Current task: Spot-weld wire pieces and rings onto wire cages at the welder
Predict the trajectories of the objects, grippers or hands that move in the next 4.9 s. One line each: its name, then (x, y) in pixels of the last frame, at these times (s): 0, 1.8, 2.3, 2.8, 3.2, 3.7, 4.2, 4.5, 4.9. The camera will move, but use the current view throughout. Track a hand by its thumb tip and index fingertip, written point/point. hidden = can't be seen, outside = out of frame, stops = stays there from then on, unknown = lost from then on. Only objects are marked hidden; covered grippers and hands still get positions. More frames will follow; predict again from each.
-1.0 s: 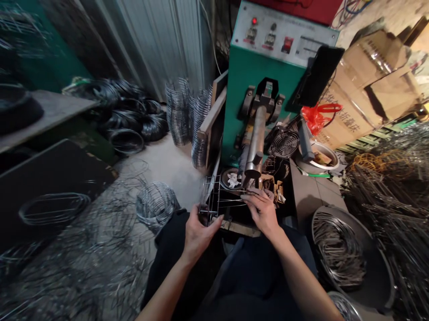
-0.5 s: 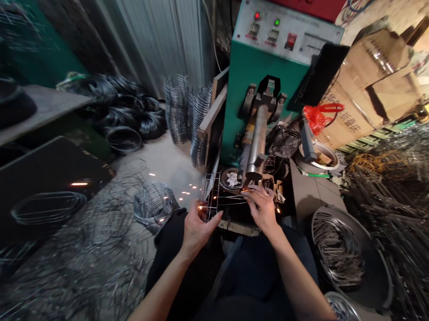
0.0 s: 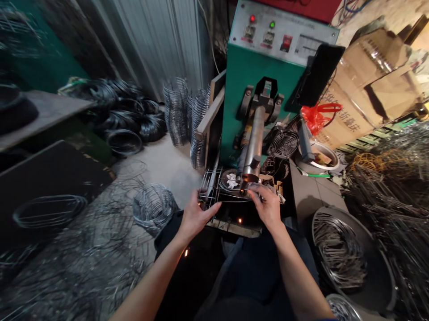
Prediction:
wire cage: (220, 190) (231, 252) (231, 243) (225, 226) (229, 220) (222, 211) (222, 201) (224, 206) (227, 207)
left hand: (218, 204)/(205, 193) (228, 259)/(225, 246) (231, 258)/(223, 241) (223, 234)/(214, 222) (224, 230)/(216, 220) (217, 215)/(211, 208) (215, 208)/(209, 200) (219, 213)/(210, 203) (225, 219)/(215, 209)
right hand: (252, 192)/(249, 192) outside outside unknown

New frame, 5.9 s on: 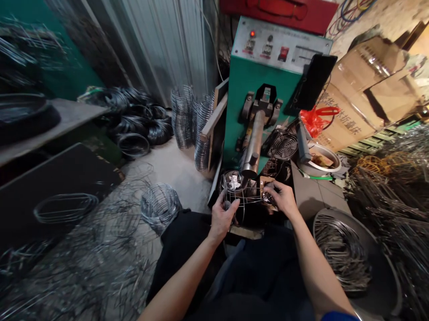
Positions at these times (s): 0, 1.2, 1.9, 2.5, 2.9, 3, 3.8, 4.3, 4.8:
wire cage: (240, 193) (240, 185) (240, 185) (231, 206) (229, 207) (229, 208) (223, 198) (220, 194) (219, 193)
left hand: (238, 200)/(229, 188) (238, 189)/(231, 179) (238, 189)/(230, 181) (227, 211)/(219, 198) (225, 212)/(218, 200) (226, 212)/(218, 200) (216, 203)/(211, 195) (214, 200)/(209, 192) (215, 198)/(210, 190)
right hand: (264, 187)/(266, 192) (264, 184)/(266, 180) (270, 183)/(270, 178) (255, 208)/(257, 210) (258, 208)/(252, 209) (255, 210)/(249, 210) (247, 201)/(240, 199) (245, 197)/(238, 196) (247, 195)/(244, 194)

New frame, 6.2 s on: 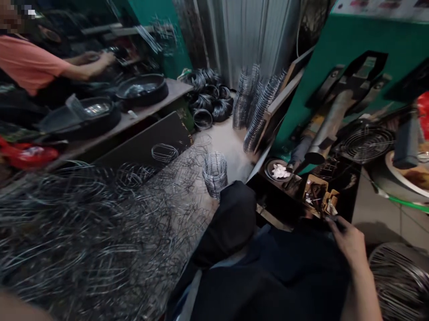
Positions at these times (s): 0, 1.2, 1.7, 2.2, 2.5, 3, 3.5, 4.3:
wire cage: hidden hidden (222, 151) (263, 190) (273, 190) (279, 185) (280, 181) (284, 172)
U-shaped wire piece: hidden hidden hidden (320, 214) (302, 202) (300, 193) (302, 189) (302, 182)
right hand: (327, 219)/(328, 220) (387, 302)/(388, 305) unknown

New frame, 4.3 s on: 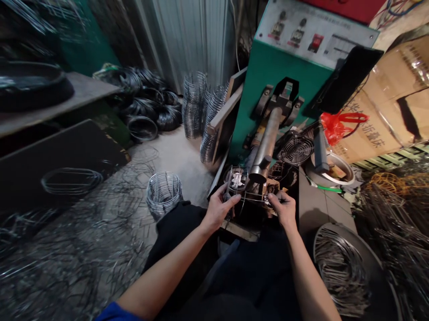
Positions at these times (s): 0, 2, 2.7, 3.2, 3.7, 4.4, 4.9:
wire cage: (237, 190) (232, 201) (230, 206) (233, 207) (237, 199) (238, 197) (216, 239)
U-shaped wire piece: hidden hidden (265, 210) (254, 207) (256, 204) (257, 203) hidden
left hand: (241, 195)/(234, 182) (239, 217)/(228, 199) (230, 217)/(222, 201) (231, 215)/(224, 201) (234, 208)/(227, 196) (238, 203)/(230, 192) (203, 258)/(211, 214)
right hand: (270, 194)/(280, 206) (374, 285)/(378, 294) (288, 209)/(295, 223) (269, 204)/(279, 216) (270, 199)/(281, 211) (272, 194)/(283, 207) (264, 238)/(264, 239)

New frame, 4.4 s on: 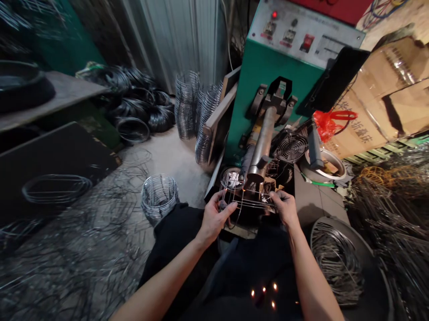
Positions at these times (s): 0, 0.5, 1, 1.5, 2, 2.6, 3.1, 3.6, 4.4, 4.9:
wire cage: (236, 197) (217, 240) (219, 249) (234, 206) (235, 201) (237, 197) (238, 197) (238, 193) (239, 206) (237, 276)
left hand: (237, 203)/(228, 192) (205, 259)/(211, 216) (217, 256)/(213, 237) (230, 215)/(223, 196) (231, 208)/(224, 191) (234, 203)/(226, 187) (234, 199)/(226, 184) (235, 193)/(228, 180) (233, 209)/(230, 201) (234, 233)/(236, 221)
right hand: (270, 193)/(280, 205) (263, 235)/(264, 237) (265, 238)/(268, 242) (266, 202)/(275, 211) (266, 195)/(276, 204) (271, 192)/(280, 199) (263, 197)/(269, 207) (261, 191)/(270, 201) (278, 205)/(281, 200) (249, 230)/(249, 227)

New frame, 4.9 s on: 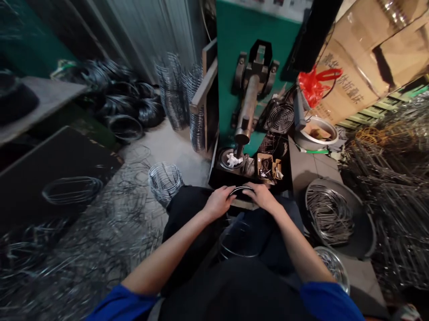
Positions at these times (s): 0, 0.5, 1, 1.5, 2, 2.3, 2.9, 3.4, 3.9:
wire cage: (239, 227) (242, 222) (239, 218) (239, 218) (239, 216) (239, 216) (239, 215) (240, 219) (235, 200)
left hand: (232, 197)/(234, 188) (232, 180)/(235, 176) (225, 172)/(229, 167) (222, 168)/(227, 164) (221, 166)/(227, 162) (220, 166)/(226, 163) (220, 167)/(226, 163) (220, 180)/(218, 169) (231, 210)/(223, 199)
right hand: (245, 192)/(246, 191) (257, 180)/(252, 174) (252, 171)/(247, 165) (250, 167)/(246, 162) (250, 165)/(245, 161) (249, 165)/(244, 161) (249, 165)/(244, 160) (258, 171)/(252, 167) (322, 234)/(323, 235)

